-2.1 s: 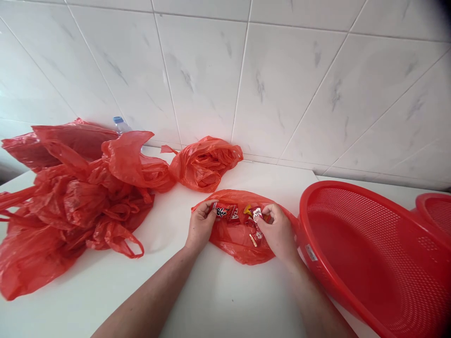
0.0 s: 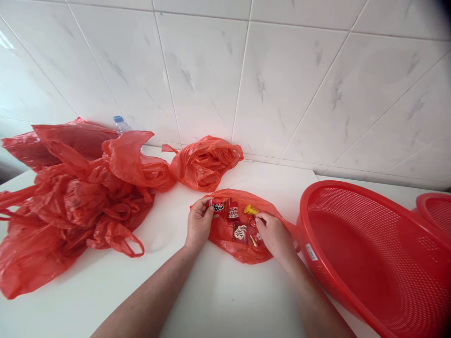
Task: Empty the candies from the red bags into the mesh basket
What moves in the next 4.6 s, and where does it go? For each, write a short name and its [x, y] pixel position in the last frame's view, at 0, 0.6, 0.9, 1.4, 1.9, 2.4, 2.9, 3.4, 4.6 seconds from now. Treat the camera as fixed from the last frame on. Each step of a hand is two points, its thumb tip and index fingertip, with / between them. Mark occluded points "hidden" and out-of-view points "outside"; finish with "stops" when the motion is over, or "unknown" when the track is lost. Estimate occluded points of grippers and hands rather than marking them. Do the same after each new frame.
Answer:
red candy packet with black character: [221, 207] [219, 205] [219, 205] [224, 208] [227, 212] [226, 214] [227, 214] [229, 221] hidden
red candy packet with white label: [233, 212] [233, 211] [237, 209] [245, 214] [245, 216] [247, 213] [247, 214] [247, 214] [233, 224]
left hand: [215, 205]/[214, 200] [213, 205]/[212, 201] [213, 204]/[212, 201] [218, 207]/[216, 205] [225, 210]/[222, 205] [231, 216]/[226, 207] [228, 216]/[226, 210] [228, 219]/[234, 212] [226, 217]/[230, 222]
right hand: [259, 218]/[253, 219] [229, 234]/[226, 217] [237, 224]/[231, 219] [247, 220]/[247, 219] [248, 218]/[246, 214] [250, 216]/[248, 216] [253, 215]/[250, 212] [254, 215]/[249, 211] [242, 221]/[241, 221]

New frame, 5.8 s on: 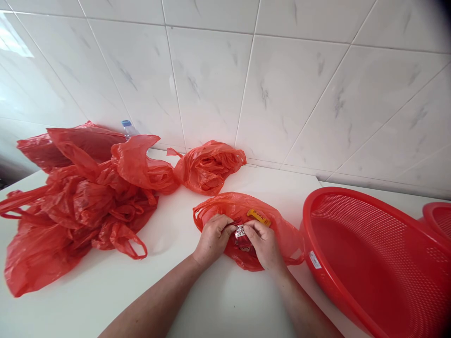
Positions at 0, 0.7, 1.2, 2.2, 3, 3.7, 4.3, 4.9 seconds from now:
red candy packet with white label: [240, 232] [240, 230] [241, 232] [244, 230] [246, 224] [244, 224] [240, 226] [252, 220]
left hand: [233, 225]/[234, 232] [241, 231]/[241, 225] [242, 235]/[241, 224] [240, 236]/[243, 221] [238, 232]/[240, 216] [237, 230]/[241, 225] [235, 227]/[237, 224] [236, 235]/[236, 216]
right hand: [245, 225]/[243, 233] [246, 226]/[244, 232] [246, 226]/[244, 228] [252, 221]/[250, 230] [256, 218]/[252, 221] [246, 227]/[244, 223] [245, 227]/[243, 224] [256, 221]/[260, 215]

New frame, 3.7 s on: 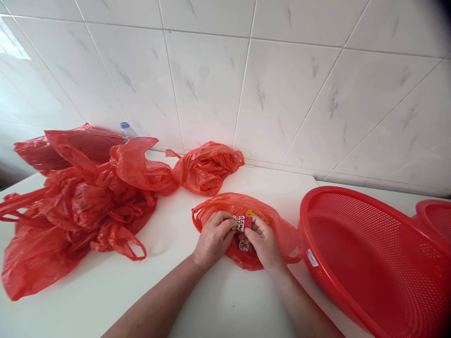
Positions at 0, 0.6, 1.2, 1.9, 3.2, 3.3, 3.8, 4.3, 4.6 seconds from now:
red candy packet with black character: hidden hidden [230, 227] [232, 225] [239, 225] [239, 225] [240, 231] [239, 236] [238, 237]
left hand: [235, 229]/[240, 225] [234, 227]/[236, 224] [235, 235]/[235, 216] [232, 230]/[230, 206] [240, 232]/[231, 208] [239, 231]/[232, 208] [239, 236]/[236, 213] [234, 225]/[238, 226] [233, 226]/[236, 228]
right hand: [245, 226]/[242, 223] [243, 227]/[242, 224] [254, 220]/[258, 215] [252, 221]/[253, 213] [246, 226]/[246, 231] [246, 226]/[244, 227] [247, 224]/[244, 229] [245, 227]/[243, 234] [243, 227]/[240, 230]

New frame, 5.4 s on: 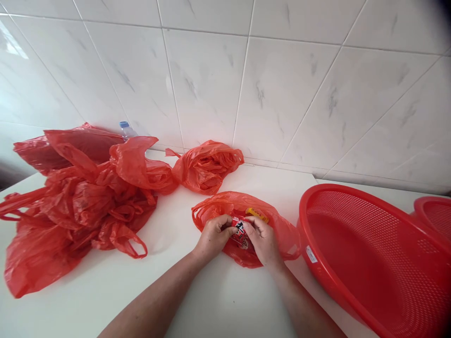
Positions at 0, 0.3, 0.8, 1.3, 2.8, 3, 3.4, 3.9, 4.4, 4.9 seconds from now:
red candy packet with black character: [239, 229] [242, 225] [241, 223] [247, 220] [240, 226] [246, 231] [247, 234] [241, 241] [237, 235] [237, 237]
left hand: [236, 229]/[235, 232] [240, 230]/[240, 225] [236, 228]/[238, 231] [247, 245]/[247, 225] [243, 231]/[242, 226] [249, 240]/[249, 232] [246, 236]/[249, 238] [238, 239]/[236, 246] [236, 238]/[233, 247] [241, 241]/[239, 239]
right hand: [245, 224]/[242, 223] [248, 220]/[246, 222] [247, 219]/[244, 220] [251, 217]/[251, 223] [254, 225]/[251, 232] [258, 231]/[252, 230] [257, 236]/[253, 237] [252, 240]/[250, 245] [246, 236]/[242, 244] [247, 240]/[236, 237]

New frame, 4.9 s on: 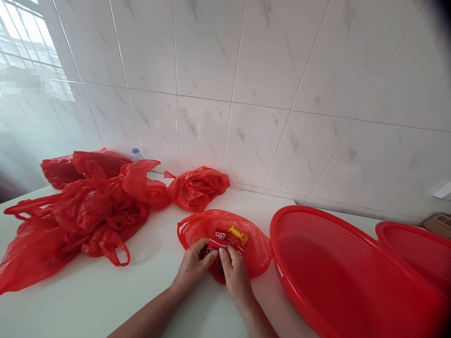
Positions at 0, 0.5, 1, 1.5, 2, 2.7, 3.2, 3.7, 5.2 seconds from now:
red candy packet with black character: [215, 247] [205, 235] [211, 223] [224, 214] [219, 214] [212, 213] [214, 213] [215, 217] [220, 225]
left hand: [218, 250]/[218, 250] [206, 239]/[207, 238] [213, 227]/[215, 224] [226, 217]/[227, 216] [221, 215]/[225, 212] [214, 211]/[215, 213] [216, 213]/[216, 213] [216, 216]/[216, 218] [216, 226]/[222, 221]
right hand: [223, 248]/[215, 247] [209, 267]/[210, 269] [261, 241]/[253, 246] [239, 246]/[234, 247] [245, 224]/[247, 216] [252, 231]/[249, 229] [252, 228]/[248, 224] [230, 277]/[223, 282] [241, 258]/[245, 247]

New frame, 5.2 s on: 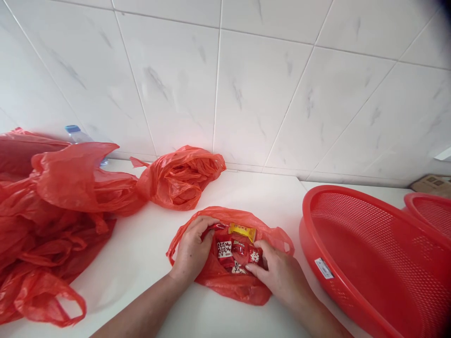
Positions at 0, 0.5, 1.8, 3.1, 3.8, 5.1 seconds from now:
yellow wrapped candy: [242, 231] [241, 231] [254, 236] [253, 235] [252, 236] [259, 231]
right hand: [251, 263]/[253, 246] [254, 240]/[247, 226] [266, 231]/[265, 240] [263, 239]/[265, 234] [263, 239]/[266, 235] [265, 242]/[271, 235]

